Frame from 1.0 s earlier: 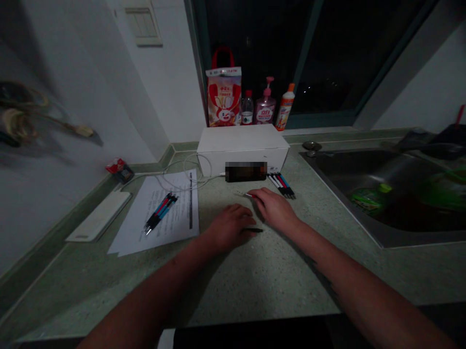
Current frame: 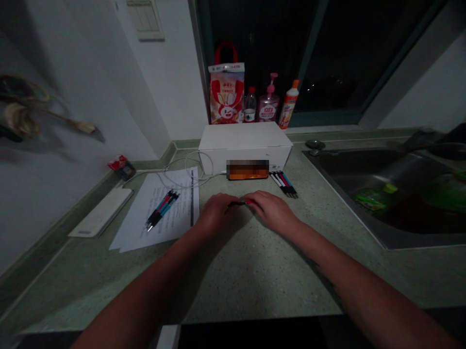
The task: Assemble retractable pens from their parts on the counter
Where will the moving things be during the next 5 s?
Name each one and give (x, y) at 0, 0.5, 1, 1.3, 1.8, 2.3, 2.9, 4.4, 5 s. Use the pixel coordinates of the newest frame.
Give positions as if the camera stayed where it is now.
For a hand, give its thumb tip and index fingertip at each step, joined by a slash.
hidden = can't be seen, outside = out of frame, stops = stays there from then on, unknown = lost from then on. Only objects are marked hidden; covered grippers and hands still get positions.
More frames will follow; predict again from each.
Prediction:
black pen grip section: (236, 204) (234, 203) (233, 202) (233, 201) (233, 202) (233, 202) (232, 203) (250, 218) (250, 218)
left hand: (235, 205)/(241, 203) (235, 206)/(241, 205) (238, 203)/(239, 201) (236, 202)/(237, 200) (235, 202)/(236, 199) (235, 201)/(236, 201) (234, 204)/(238, 204) (251, 228)/(248, 226) (251, 228)/(248, 226)
right hand: (251, 203)/(244, 201) (247, 206)/(244, 206) (248, 204)/(243, 205) (248, 202)/(245, 203) (248, 203)/(244, 204) (248, 203)/(244, 204) (249, 204)/(244, 207) (253, 191)/(256, 185) (253, 192)/(256, 185)

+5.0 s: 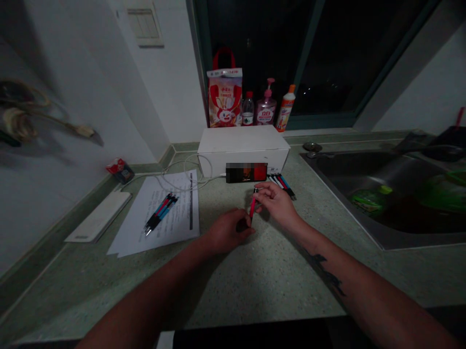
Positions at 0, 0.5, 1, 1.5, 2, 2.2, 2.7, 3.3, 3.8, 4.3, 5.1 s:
red pen barrel: (253, 202) (250, 193) (297, 177) (288, 182) hidden hidden hidden hidden hidden hidden hidden
black pen grip section: (250, 221) (248, 212) hidden hidden hidden hidden hidden hidden hidden hidden hidden
blue pen barrel: hidden hidden hidden hidden hidden hidden hidden (185, 186) (242, 208) (247, 198) (247, 203)
left hand: (250, 231)/(248, 229) (247, 224)/(246, 223) (240, 216)/(243, 205) (238, 213)/(241, 203) (188, 197)/(181, 193) (177, 203)/(169, 199) (178, 201)/(179, 202) (188, 189)/(186, 186) (236, 213)/(236, 210) (232, 206)/(235, 202) (234, 207)/(236, 205)
right hand: (252, 195)/(256, 188) (246, 202)/(244, 193) (296, 180)/(296, 178) (292, 183)/(288, 182) (290, 180)/(287, 179) (287, 181)/(284, 180) (285, 183)/(281, 181) (275, 184)/(270, 184) (242, 212)/(243, 209) (255, 192)/(258, 194) (250, 200)/(253, 203)

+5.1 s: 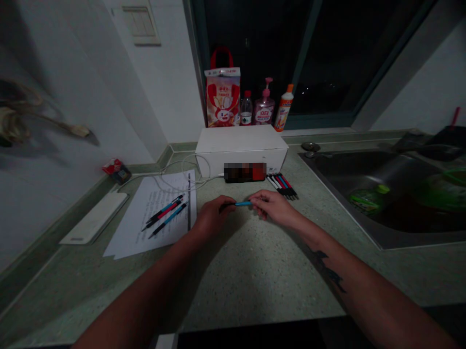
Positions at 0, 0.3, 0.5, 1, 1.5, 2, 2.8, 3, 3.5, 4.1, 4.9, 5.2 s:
blue pen barrel: (245, 204) (247, 207) (247, 205) (248, 207) (248, 208) (249, 208) (255, 195) (244, 200) (243, 202) (250, 205) (242, 205) (241, 205)
black pen grip section: (227, 206) (228, 207) (229, 206) (231, 209) (232, 210) (232, 209) (236, 219) (237, 225) (237, 225) (237, 225) (234, 224) (233, 216)
left hand: (232, 208)/(234, 205) (233, 209)/(236, 206) (233, 209)/(237, 207) (234, 211)/(239, 209) (235, 213)/(240, 209) (235, 211)/(239, 209) (239, 220)/(240, 218) (238, 209)/(239, 204) (235, 207)/(238, 206) (234, 212)/(236, 212) (240, 226)/(239, 222) (235, 220)/(237, 219)
right hand: (248, 201)/(251, 204) (248, 200)/(249, 208) (246, 204)/(248, 210) (245, 210)/(244, 212) (243, 212)/(240, 212) (246, 210)/(244, 210) (254, 196)/(248, 194) (249, 202)/(241, 202) (246, 203)/(239, 201) (249, 206)/(248, 201) (251, 201)/(249, 199) (244, 212)/(244, 212)

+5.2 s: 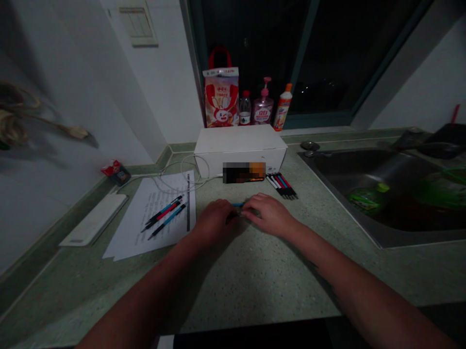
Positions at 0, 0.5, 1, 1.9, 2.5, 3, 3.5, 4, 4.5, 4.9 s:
black pen grip section: (232, 216) (227, 208) (226, 210) (224, 211) (230, 207) (242, 205) (243, 205) (246, 205) stops
thin white ink refill: (248, 218) (242, 206) (242, 208) (241, 219) stops
left hand: (234, 219)/(236, 219) (227, 211)/(232, 209) (230, 210)/(233, 211) (226, 211)/(228, 210) (236, 210)/(235, 206) (232, 206)/(233, 209) stops
right hand: (243, 212)/(243, 212) (252, 204)/(251, 206) (249, 209)/(246, 210) (251, 217)/(249, 218) (244, 208)/(241, 209) (245, 206)/(244, 206) (245, 207)/(244, 207) stops

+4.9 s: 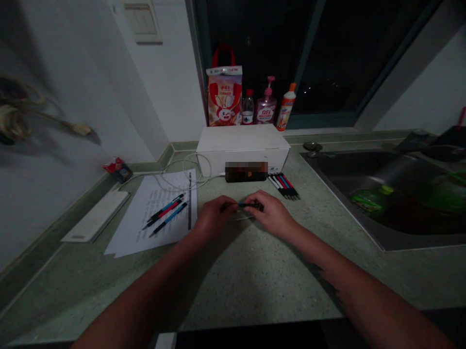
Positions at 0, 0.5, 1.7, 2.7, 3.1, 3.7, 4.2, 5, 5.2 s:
black pen grip section: (250, 206) (248, 226) (249, 210) (244, 206) (244, 205) (248, 205) (252, 220) (253, 229) (253, 229)
left hand: (234, 207)/(236, 208) (218, 209)/(225, 211) (237, 210)/(237, 210) (238, 209)/(237, 208) (237, 207)/(237, 207) (236, 206)/(237, 207) (240, 222)/(243, 221) (227, 213)/(229, 216) (228, 214)/(230, 217)
right hand: (246, 210)/(245, 207) (245, 232)/(240, 228) (247, 214)/(247, 211) (246, 207)/(245, 210) (247, 206)/(246, 208) (246, 210)/(246, 208) (249, 208)/(250, 211) (254, 217)/(253, 218) (255, 216)/(253, 217)

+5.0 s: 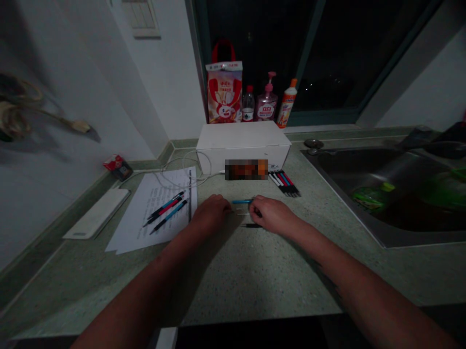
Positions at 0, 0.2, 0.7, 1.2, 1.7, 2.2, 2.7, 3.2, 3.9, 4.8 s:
blue pen barrel: (242, 202) (242, 202) (242, 202) (242, 202) (243, 201) (244, 201) (243, 203) (245, 203) (255, 192) (262, 186)
thin white ink refill: (243, 214) (243, 214) (242, 213) (243, 215) (249, 218) (249, 218) (249, 218) (249, 218) (254, 220) (242, 188)
left hand: (227, 209)/(229, 213) (228, 211)/(230, 214) (227, 211)/(230, 216) (233, 213)/(235, 216) (234, 209)/(237, 210) (229, 204)/(232, 208) (226, 201)/(228, 204) (232, 200)/(234, 199) (234, 224)/(238, 223) (220, 195)/(223, 198)
right hand: (254, 213)/(253, 215) (255, 213)/(253, 214) (254, 213)/(253, 214) (252, 214)/(251, 215) (251, 206)/(250, 207) (254, 202)/(252, 201) (253, 203)/(250, 204) (249, 207)/(243, 203) (257, 197)/(255, 193) (264, 192)/(261, 187)

